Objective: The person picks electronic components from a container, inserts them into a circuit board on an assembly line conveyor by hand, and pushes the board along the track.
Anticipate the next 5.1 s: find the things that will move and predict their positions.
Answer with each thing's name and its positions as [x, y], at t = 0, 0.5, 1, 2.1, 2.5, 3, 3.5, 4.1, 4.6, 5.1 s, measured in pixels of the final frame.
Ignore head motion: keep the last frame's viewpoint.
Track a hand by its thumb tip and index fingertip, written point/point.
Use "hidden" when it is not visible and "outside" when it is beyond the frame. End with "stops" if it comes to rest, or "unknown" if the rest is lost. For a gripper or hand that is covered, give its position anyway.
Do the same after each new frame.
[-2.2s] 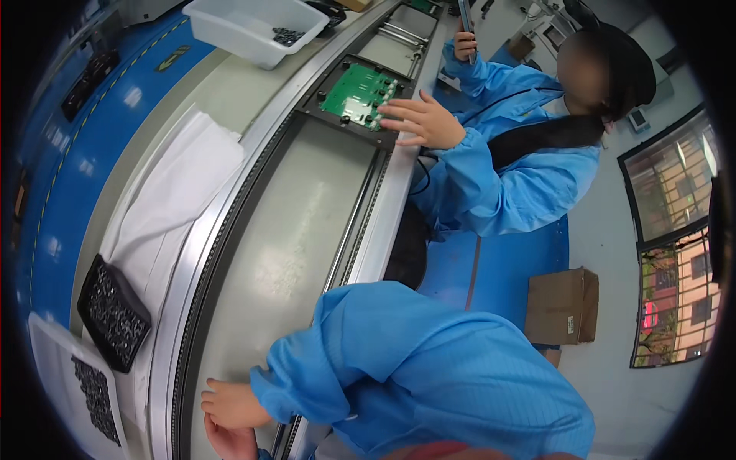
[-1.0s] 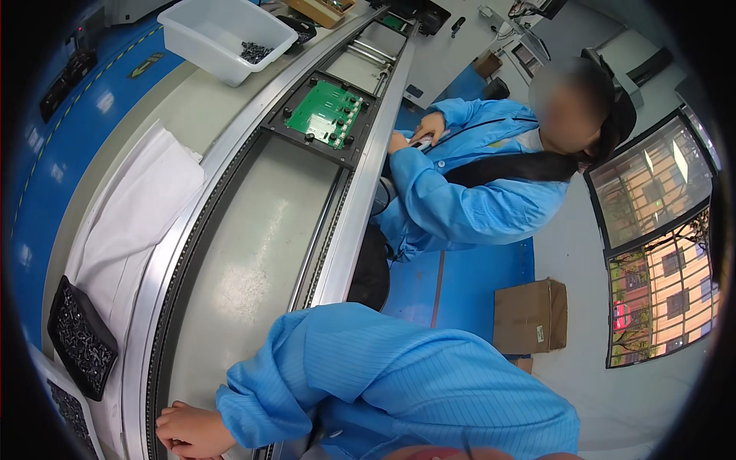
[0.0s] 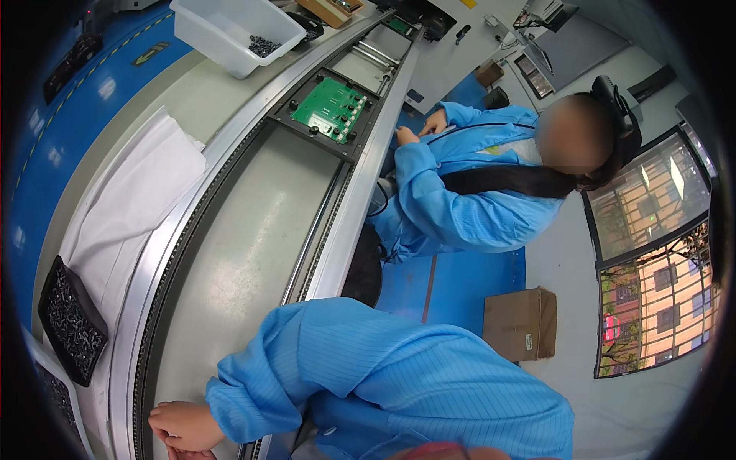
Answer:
handful of small black capacitors: hidden hidden hidden [164, 415] hidden hidden hidden [172, 439] [183, 439] [184, 439]
small black capacitor: hidden hidden hidden hidden hidden hidden hidden hidden [188, 437] [180, 416]
left hand: [165, 429]/[167, 415] [167, 434]/[169, 421] [167, 440]/[169, 428] [145, 405]/[152, 403] outside outside outside [146, 446]/[146, 411] [153, 459]/[159, 404] [169, 443]/[175, 418]
right hand: [173, 437]/[172, 435] [172, 438]/[170, 437] [172, 436]/[171, 435] [155, 411]/[150, 411] [158, 410]/[150, 408] [164, 416]/[161, 415] [170, 426]/[167, 425] [182, 409]/[159, 409] [192, 422]/[179, 424] [192, 417]/[183, 419]

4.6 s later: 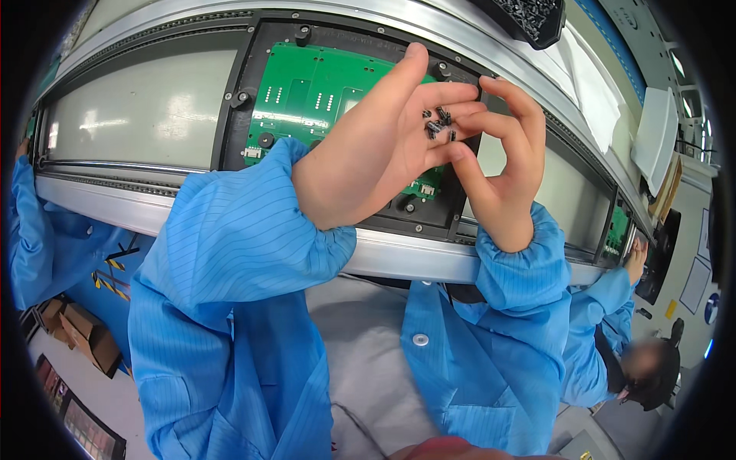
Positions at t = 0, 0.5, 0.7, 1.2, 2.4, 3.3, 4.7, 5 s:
handful of small black capacitors: [437, 123] [422, 123] [417, 122] [418, 128] hidden hidden [359, 94] [386, 106]
small black capacitor: [452, 136] [475, 131] [469, 139] [468, 147] [451, 161] [461, 159] stops
left hand: [413, 46]/[475, 98] [454, 99]/[463, 119] [452, 135]/[454, 142] [450, 133]/[455, 150] [355, 52]/[377, 76] [378, 57]/[401, 87] [364, 38]/[420, 81] [375, 28]/[450, 87]
right hand: [451, 143]/[462, 124] [465, 146]/[479, 136] [467, 149]/[479, 140] [463, 164]/[472, 153] [473, 161]/[471, 160] [483, 157]/[478, 153] [490, 161]/[490, 143] [433, 132]/[425, 101]

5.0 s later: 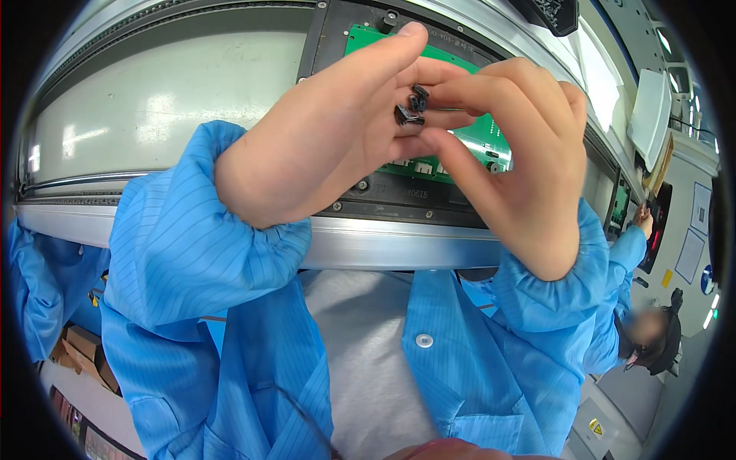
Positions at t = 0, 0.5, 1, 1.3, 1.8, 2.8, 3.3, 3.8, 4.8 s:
handful of small black capacitors: [412, 107] [403, 131] hidden hidden hidden hidden [387, 106] [426, 101] hidden
small black capacitor: hidden [463, 110] [457, 126] [485, 145] [473, 150] [474, 155] [479, 157] hidden hidden
small black capacitor: hidden hidden hidden hidden hidden hidden hidden [432, 110] [485, 136]
left hand: [404, 21]/[475, 84] [441, 54]/[475, 105] [442, 121]/[454, 136] [424, 94]/[451, 113] [421, 89]/[454, 108] [415, 90]/[445, 105] [379, 25]/[455, 80] [454, 9]/[494, 76] [426, 88]/[448, 82]
right hand: [459, 133]/[455, 103] [466, 132]/[469, 111] [476, 141]/[478, 130] [498, 150]/[499, 146] [486, 157]/[487, 154] [489, 156]/[489, 153] [494, 147]/[489, 135] [455, 121]/[448, 105] [491, 145]/[493, 138]

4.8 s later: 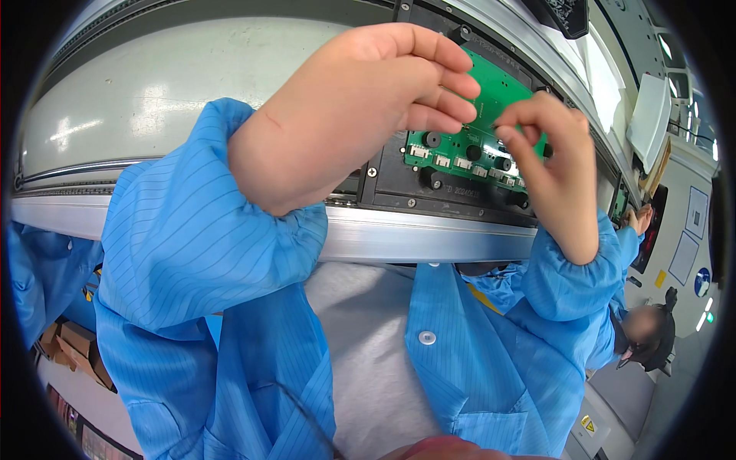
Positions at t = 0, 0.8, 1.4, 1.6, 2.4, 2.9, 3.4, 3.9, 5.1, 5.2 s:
small black capacitor: [497, 128] [481, 140] hidden hidden hidden hidden hidden hidden hidden hidden
small black capacitor: hidden hidden [457, 88] [468, 97] [491, 92] [506, 95] [474, 122] [475, 125] hidden hidden
left hand: [445, 73]/[464, 70] [448, 62]/[474, 70] outside/[514, 69] [460, 16]/[496, 76] [481, 93]/[480, 100] [477, 79]/[482, 95] [475, 68]/[485, 86] [471, 71]/[481, 89] [434, 55]/[447, 65] [423, 40]/[437, 51]
right hand: [503, 137]/[505, 130] [500, 139]/[497, 137] [487, 96]/[483, 86] [488, 112]/[483, 97] [497, 111]/[500, 99] [508, 109]/[512, 100] [489, 131]/[491, 128] [490, 132]/[493, 129] [511, 161]/[491, 135] [526, 151]/[516, 117]

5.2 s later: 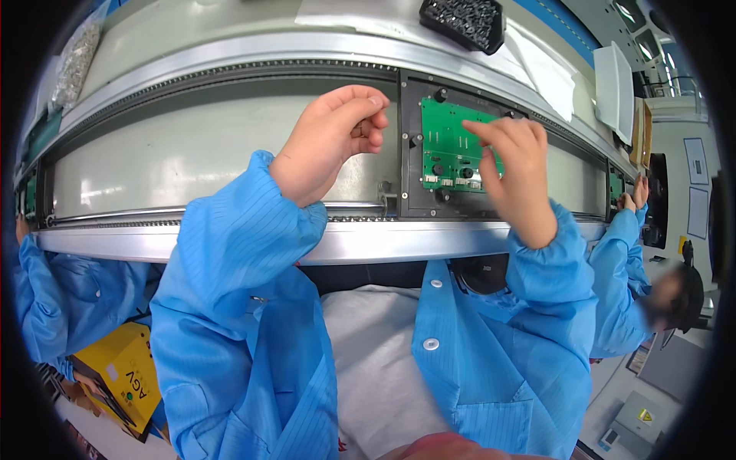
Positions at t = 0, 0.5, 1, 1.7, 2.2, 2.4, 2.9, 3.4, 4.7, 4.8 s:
green circuit board in black carrier: [469, 147] [484, 149] [534, 164] [541, 169] [541, 169] [541, 169] [547, 168] [572, 174] stops
handful of small black capacitors: hidden [328, 104] [302, 119] [291, 121] [296, 120] [297, 120] [296, 115] [322, 117] hidden hidden
left hand: [371, 99]/[385, 103] [341, 83]/[353, 84] [305, 100]/[318, 105] [294, 102]/[306, 106] [298, 99]/[310, 103] [299, 99]/[311, 103] [300, 94]/[312, 99] [313, 87]/[344, 95] [375, 89]/[384, 93] [373, 90]/[383, 93]
right hand: [482, 161]/[462, 135] [430, 218]/[418, 187] [512, 214]/[505, 191] [584, 193]/[574, 181] [575, 210]/[569, 200] [575, 206]/[573, 196] [519, 197]/[533, 208] [468, 146]/[477, 139] [443, 29]/[448, 29] [439, 26]/[444, 27]

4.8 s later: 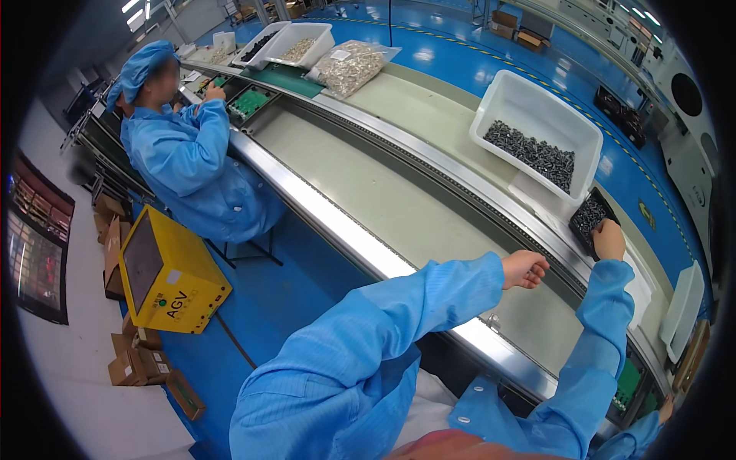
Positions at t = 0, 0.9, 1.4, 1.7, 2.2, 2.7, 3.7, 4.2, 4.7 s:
handful of small black capacitors: hidden [523, 283] [524, 280] [522, 260] [525, 279] [526, 276] stops
left hand: [541, 263]/[544, 269] [537, 277]/[538, 287] [534, 260]/[542, 275] [530, 241]/[538, 258] [532, 252]/[540, 273] [533, 253]/[542, 272] [531, 265]/[542, 271] [535, 262]/[547, 268] [530, 261]/[542, 263]
right hand: [597, 236]/[599, 238] [544, 287]/[545, 283] [550, 281]/[551, 270] [558, 281]/[560, 269] [549, 287]/[550, 276] stops

